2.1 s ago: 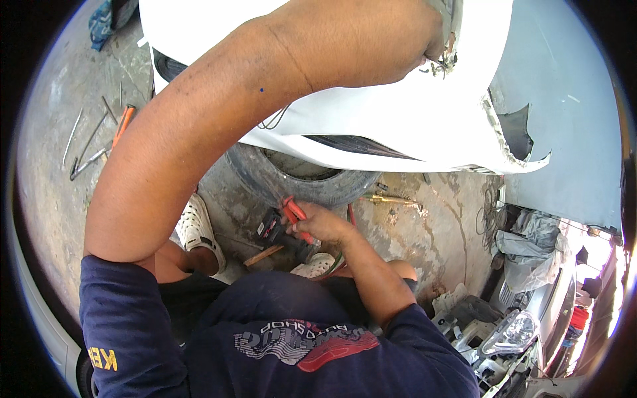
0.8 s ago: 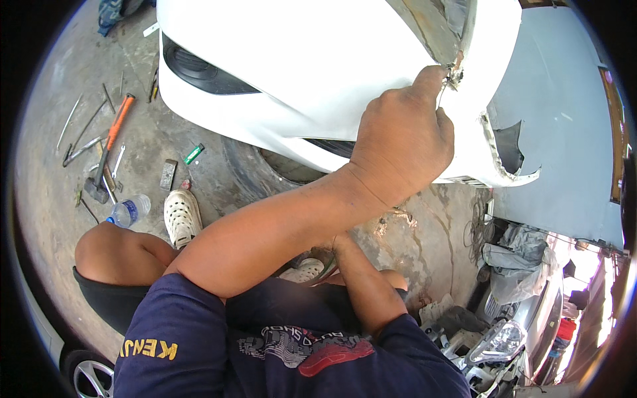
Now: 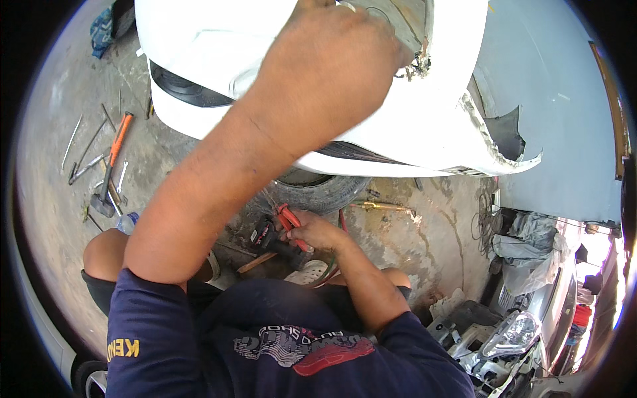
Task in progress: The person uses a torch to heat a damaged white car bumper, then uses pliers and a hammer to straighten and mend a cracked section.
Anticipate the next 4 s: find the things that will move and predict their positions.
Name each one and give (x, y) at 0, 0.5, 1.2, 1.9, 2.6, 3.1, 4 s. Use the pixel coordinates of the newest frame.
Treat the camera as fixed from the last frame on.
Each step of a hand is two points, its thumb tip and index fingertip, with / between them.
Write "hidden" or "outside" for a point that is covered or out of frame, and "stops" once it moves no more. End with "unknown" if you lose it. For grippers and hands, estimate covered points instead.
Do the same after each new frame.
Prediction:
red-handled pliers: (285, 215) (285, 216) (284, 215) (290, 202) (314, 196) (317, 194) (296, 177)
looped length of thin wire: (376, 14) (220, 59) (227, 57) (244, 195) (257, 273) (258, 274) hidden
left hand: (374, 59)/(385, 57) (379, 48)/(385, 55) (385, 46)/(393, 53) (264, 124)/(289, 98) (297, 160)/(305, 141) (299, 165)/(305, 147) (287, 173)/(288, 149)
right hand: (292, 236)/(282, 226) (290, 236)/(280, 223) (289, 236)/(280, 225) (294, 228)/(286, 203) (305, 221)/(315, 172) (310, 218)/(319, 172) (303, 190)/(313, 174)

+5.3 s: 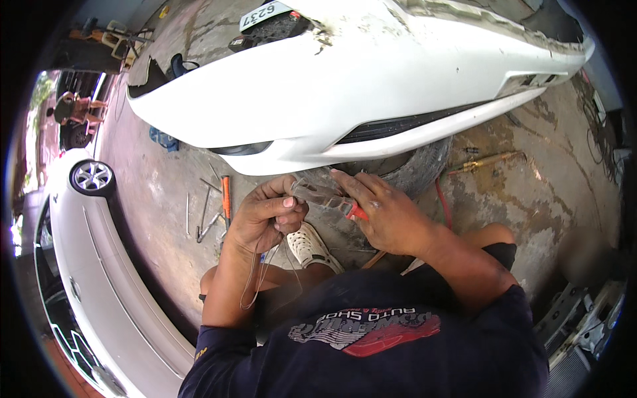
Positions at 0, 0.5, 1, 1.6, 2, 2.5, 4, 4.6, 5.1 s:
red-handled pliers: (343, 205) (345, 201) (349, 201) (364, 210) (369, 207) (365, 197) (368, 236) (368, 207) (358, 188)
looped length of thin wire: (261, 269) (274, 272) (300, 269) (295, 269) (295, 263) (296, 256) hidden hidden hidden
left hand: (290, 200)/(292, 196) (293, 197)/(293, 195) (317, 199)/(315, 199) (336, 216)/(341, 183) (333, 213)/(341, 196) (320, 205)/(323, 159) (306, 197)/(298, 203) (312, 209)/(318, 198) (309, 182)/(307, 181)
right hand: (356, 220)/(341, 170) (366, 211)/(350, 163) (353, 221)/(346, 179) (349, 227)/(351, 202) (365, 226)/(359, 210) (365, 219)/(359, 209) (370, 264)/(359, 259) (364, 222)/(360, 197) (369, 215)/(357, 204)

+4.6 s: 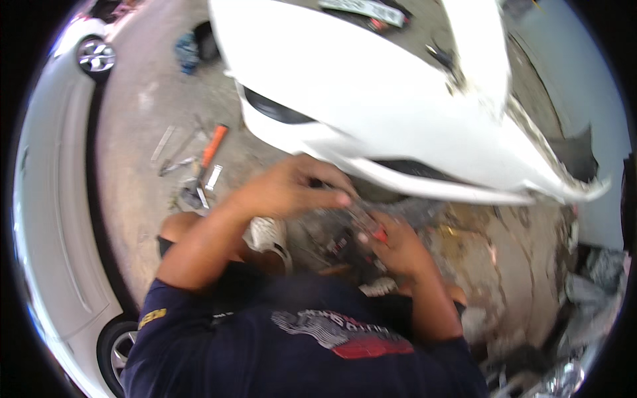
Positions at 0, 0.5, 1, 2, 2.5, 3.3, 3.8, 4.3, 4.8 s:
red-handled pliers: (370, 227) (372, 208) (369, 219) (368, 236) (378, 237) (403, 228) (425, 216) (428, 196) (408, 195)
small bent wire staple: hidden hidden hidden hidden (351, 207) (392, 186) (423, 170) (455, 161) (420, 130)
left hand: (346, 205)/(352, 199) (347, 180)/(342, 177) (347, 193)/(336, 191) (344, 222)/(359, 203) (341, 211)/(343, 213) (364, 199)/(375, 178) (401, 175)/(408, 155) (415, 148)/(428, 127) (399, 128)/(414, 113)
right hand: (362, 238)/(365, 214) (370, 234)/(363, 219) (361, 239)/(361, 232) (357, 259)/(352, 246) (363, 255)/(358, 240) (384, 248)/(383, 226) (403, 239)/(406, 218) (408, 221)/(415, 205) (396, 230)/(405, 210)

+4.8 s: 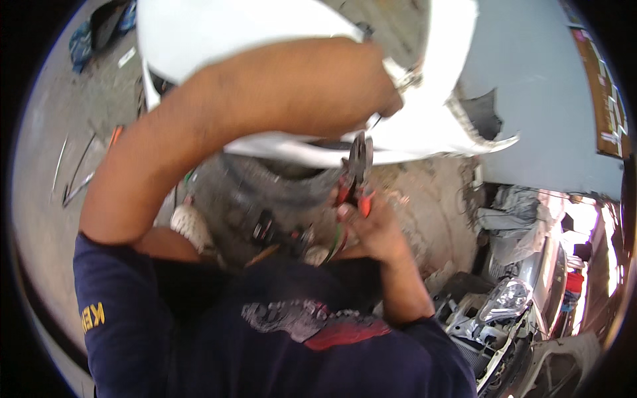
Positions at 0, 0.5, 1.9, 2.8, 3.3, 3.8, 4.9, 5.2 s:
red-handled pliers: (356, 179) (238, 226) (217, 195) stops
small bent wire staple: (373, 121) (380, 110) (411, 90) hidden hidden (407, 103) hidden hidden
left hand: (352, 119)/(365, 104) (367, 96)/(392, 79) (388, 83)/(392, 69) (421, 142)/(417, 132) (404, 135)/(394, 132) (405, 102)/(397, 115) (402, 114)/(407, 101) (400, 109)/(401, 89)
right hand: (339, 208)/(340, 187) (248, 236)/(237, 209) (407, 108)/(410, 96) (428, 133)/(421, 137) (414, 122)/(408, 130) (414, 119)/(416, 105) (424, 115)/(425, 108) (420, 108)/(420, 100)

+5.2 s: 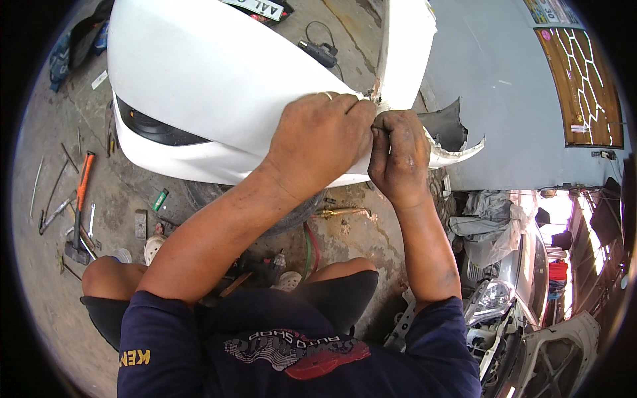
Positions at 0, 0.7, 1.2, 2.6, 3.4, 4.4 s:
small bent wire staple: hidden (366, 119) (368, 120) (366, 109) (366, 113) (357, 104)
left hand: (359, 133)/(359, 113) (348, 114)/(340, 88) (348, 114)/(343, 89) (353, 104)/(357, 95) (355, 108)/(354, 98) (346, 97)/(334, 85)
right hand: (379, 130)/(378, 122) (377, 130)/(375, 121) (380, 130)/(377, 119) (371, 119)/(375, 113) (372, 123)/(378, 113) (360, 109)/(426, 71)

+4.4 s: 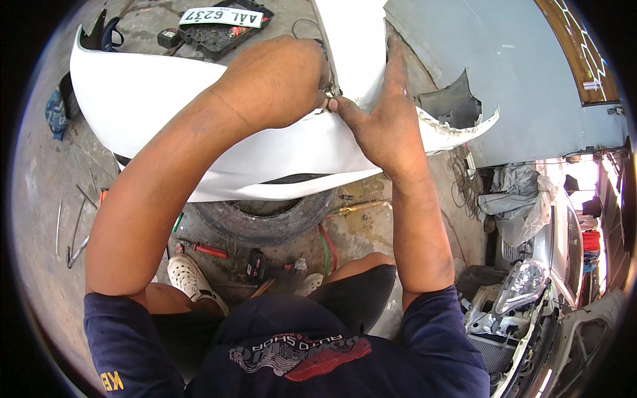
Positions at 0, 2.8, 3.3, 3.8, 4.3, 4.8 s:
wooden-handled body hammer: (262, 290) hidden (337, 192) (347, 134) (325, 165) (332, 140)
left hand: (314, 94)/(301, 85) (332, 82)/(330, 76) (364, 69)/(352, 75) (370, 80)/(351, 82) (366, 82)/(346, 81) (366, 85)/(346, 82)
right hand: (332, 103)/(399, 45) (251, 311)/(246, 304) (339, 209)/(314, 185) (383, 156)/(345, 124) (372, 164)/(334, 129) (377, 164)/(344, 124)

